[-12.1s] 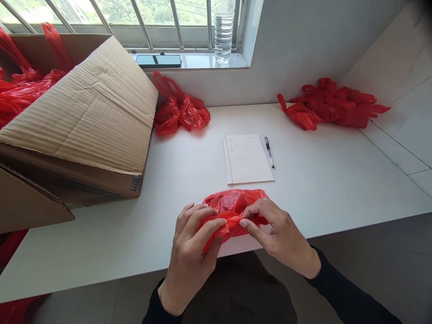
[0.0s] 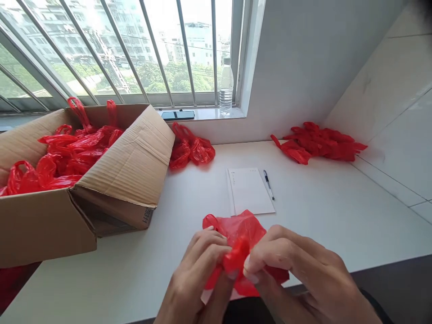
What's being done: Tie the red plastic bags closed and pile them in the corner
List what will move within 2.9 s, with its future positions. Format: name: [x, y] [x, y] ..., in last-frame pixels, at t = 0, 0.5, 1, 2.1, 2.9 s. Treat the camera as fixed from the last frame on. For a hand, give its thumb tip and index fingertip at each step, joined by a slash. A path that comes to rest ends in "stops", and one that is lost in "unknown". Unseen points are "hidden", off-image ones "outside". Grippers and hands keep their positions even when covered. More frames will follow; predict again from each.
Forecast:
red plastic bag: [242, 248] [234, 257] [225, 268] [228, 264] [218, 257]

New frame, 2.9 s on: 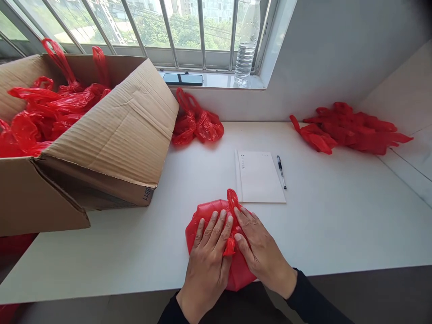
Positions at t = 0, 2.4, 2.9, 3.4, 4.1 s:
red plastic bag: [219, 241] [229, 125] stops
red plastic bag: [316, 138] [316, 138] [309, 133] [253, 170] [262, 206]
right hand: [231, 231]/[229, 206] [257, 122]/[263, 110] [312, 134]/[314, 135] [273, 158]/[264, 159] [283, 200]/[267, 192]

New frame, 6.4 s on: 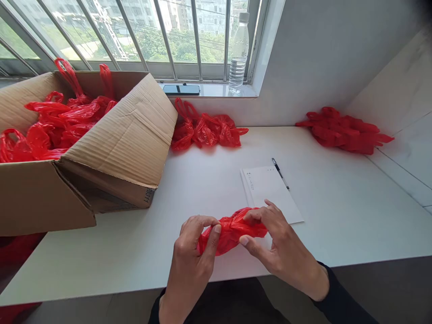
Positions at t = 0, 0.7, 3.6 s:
red plastic bag: [232, 230] [239, 228] [257, 245]
left hand: [219, 229]/[221, 230] [226, 238]/[231, 240] [203, 268]/[197, 239]
right hand: [244, 237]/[246, 228] [246, 231]/[247, 235] [257, 293]/[235, 285]

